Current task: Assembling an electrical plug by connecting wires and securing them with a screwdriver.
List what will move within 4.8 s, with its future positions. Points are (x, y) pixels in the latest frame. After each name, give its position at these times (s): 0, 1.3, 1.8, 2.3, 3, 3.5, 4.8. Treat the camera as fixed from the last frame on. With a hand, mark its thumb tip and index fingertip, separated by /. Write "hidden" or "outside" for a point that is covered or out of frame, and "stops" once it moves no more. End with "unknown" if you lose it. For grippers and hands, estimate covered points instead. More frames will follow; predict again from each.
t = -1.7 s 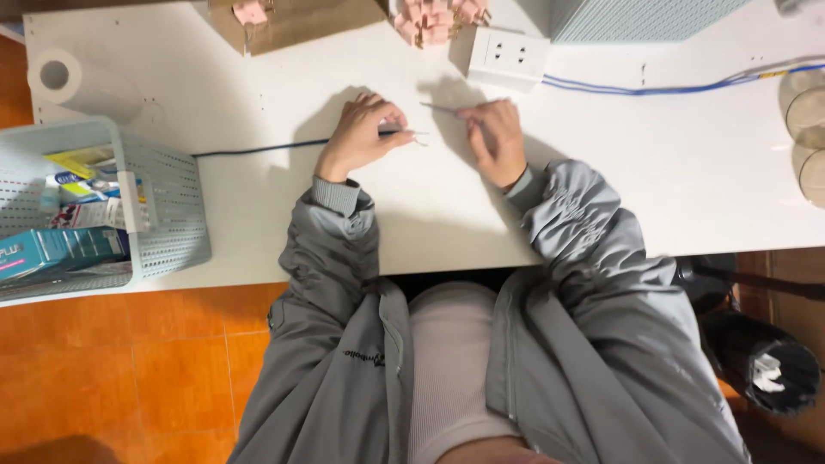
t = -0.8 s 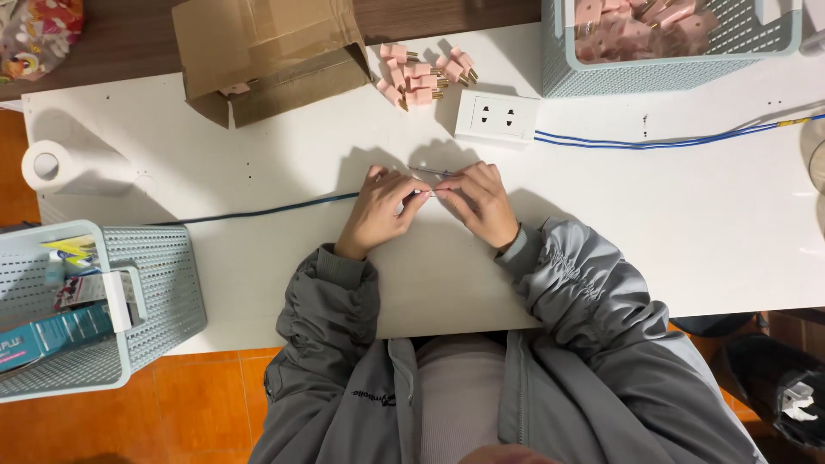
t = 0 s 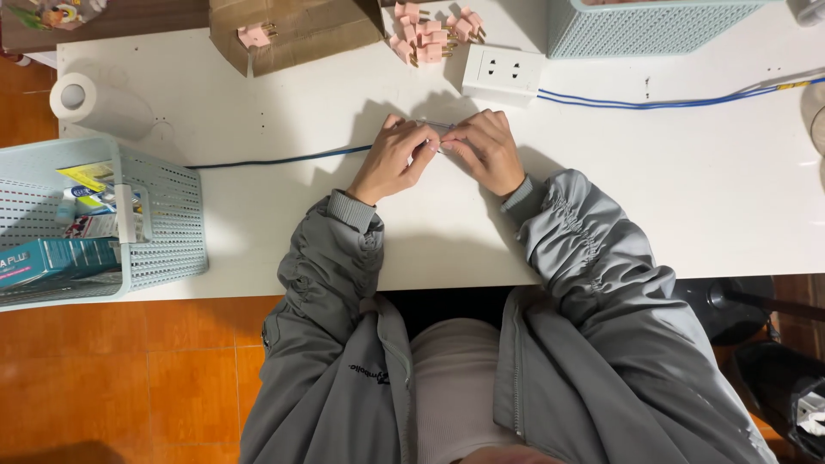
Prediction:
dark blue cable with stripped ends: (313, 156) (323, 155) (319, 155) (317, 155) (290, 142) (283, 136) (283, 136)
clear-handled tester screwdriver: (445, 126) (451, 125) (454, 124) (453, 125) (457, 130) (487, 98) (466, 126)
left hand: (438, 141)/(434, 149) (436, 139)/(434, 147) (437, 141)/(430, 146) (432, 130)/(426, 138) (379, 107)/(377, 114) (387, 71)/(401, 40) (450, 159)/(437, 147)
right hand: (441, 144)/(444, 138) (453, 138)/(454, 132) (450, 137)/(454, 135) (444, 142)/(449, 140) (457, 146)/(474, 117) (491, 107)/(499, 100) (476, 132)/(471, 109)

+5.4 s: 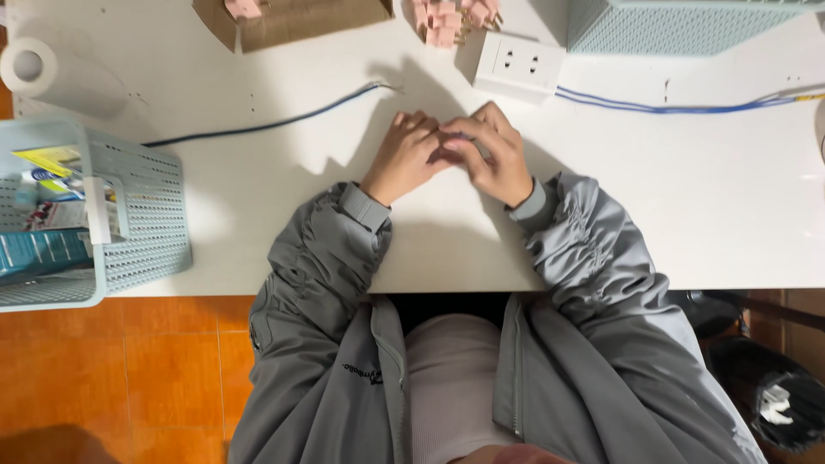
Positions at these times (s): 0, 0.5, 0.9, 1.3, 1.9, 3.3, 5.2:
clear-handled tester screwdriver: (454, 138) (464, 140) (470, 142) (465, 147) (467, 142) (469, 143) (513, 163)
right hand: (451, 141)/(445, 122) (459, 144)/(452, 124) (462, 146)/(454, 123) (460, 151)/(456, 127) (463, 147)/(460, 126) (465, 149)/(459, 126) (459, 156)/(456, 153)

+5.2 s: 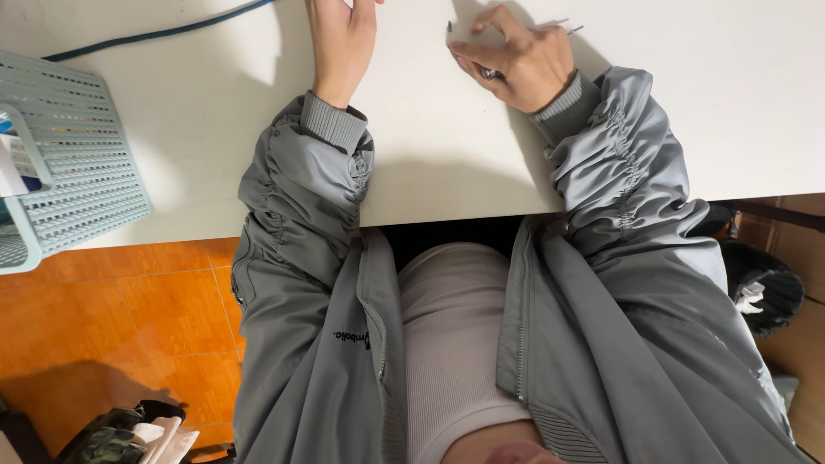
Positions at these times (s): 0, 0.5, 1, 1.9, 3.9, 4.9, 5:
dark blue cable with stripped ends: (213, 21) (213, 21) (213, 21) (213, 21) (246, 24) (278, 54) (275, 58)
clear-handled tester screwdriver: (526, 57) (518, 62) (503, 17) (504, 51) outside outside outside
pink plug body: hidden hidden outside (457, 55) stops
right hand: (457, 51)/(454, 46) (451, 53)/(445, 45) (462, 4)/outside (452, 72)/(464, 38) outside (454, 38)/(460, 27) (456, 36)/(461, 30)

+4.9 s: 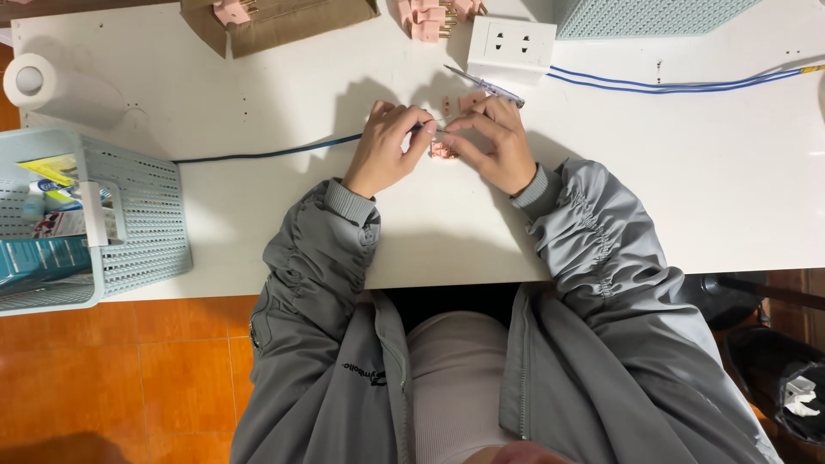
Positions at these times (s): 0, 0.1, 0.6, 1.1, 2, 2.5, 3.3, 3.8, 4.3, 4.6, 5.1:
left hand: (432, 126)/(431, 127) (433, 127)/(431, 129) (431, 132)/(428, 136) (430, 136)/(430, 141) (437, 149)/(440, 141) (438, 142)/(447, 135) (443, 141)/(446, 135) (422, 128)/(421, 142) (436, 134)/(429, 145) stops
right hand: (444, 137)/(448, 130) (445, 136)/(450, 132) (447, 143)/(450, 137) (450, 143)/(452, 139) (455, 150)/(462, 137) (457, 137)/(458, 135) (451, 140)/(452, 135) (463, 132)/(462, 126) (456, 135)/(457, 128) stops

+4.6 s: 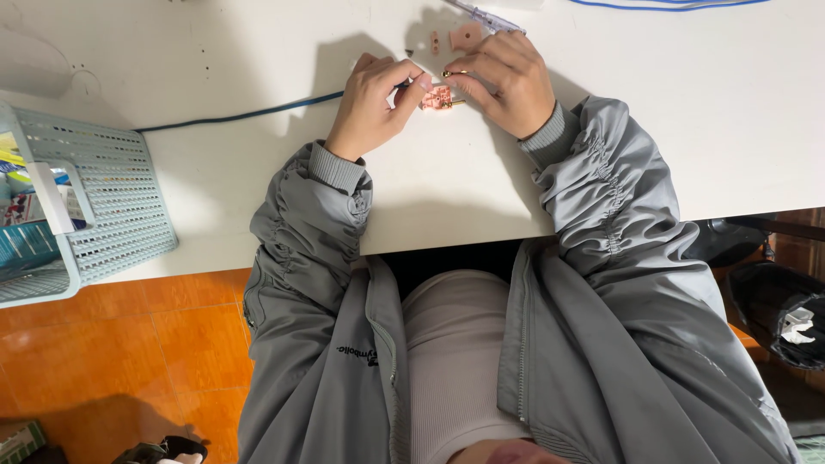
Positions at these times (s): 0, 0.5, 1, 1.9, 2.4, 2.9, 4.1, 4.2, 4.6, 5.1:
left hand: (425, 79)/(416, 94) (425, 82)/(417, 94) (426, 84)/(418, 100) (432, 112)/(432, 83) (434, 100)/(434, 100) (420, 106)/(442, 82) (429, 104)/(433, 95) (430, 104)/(435, 100) (428, 109)/(434, 90) (428, 112)/(441, 97)
right hand: (449, 78)/(449, 69) (446, 82)/(448, 70) (442, 85)/(445, 77) (445, 90)/(448, 80) (447, 90)/(451, 85) (447, 92)/(449, 83) (448, 93)/(449, 85) (448, 92)/(451, 82) (454, 95)/(448, 86) (453, 95)/(456, 92)

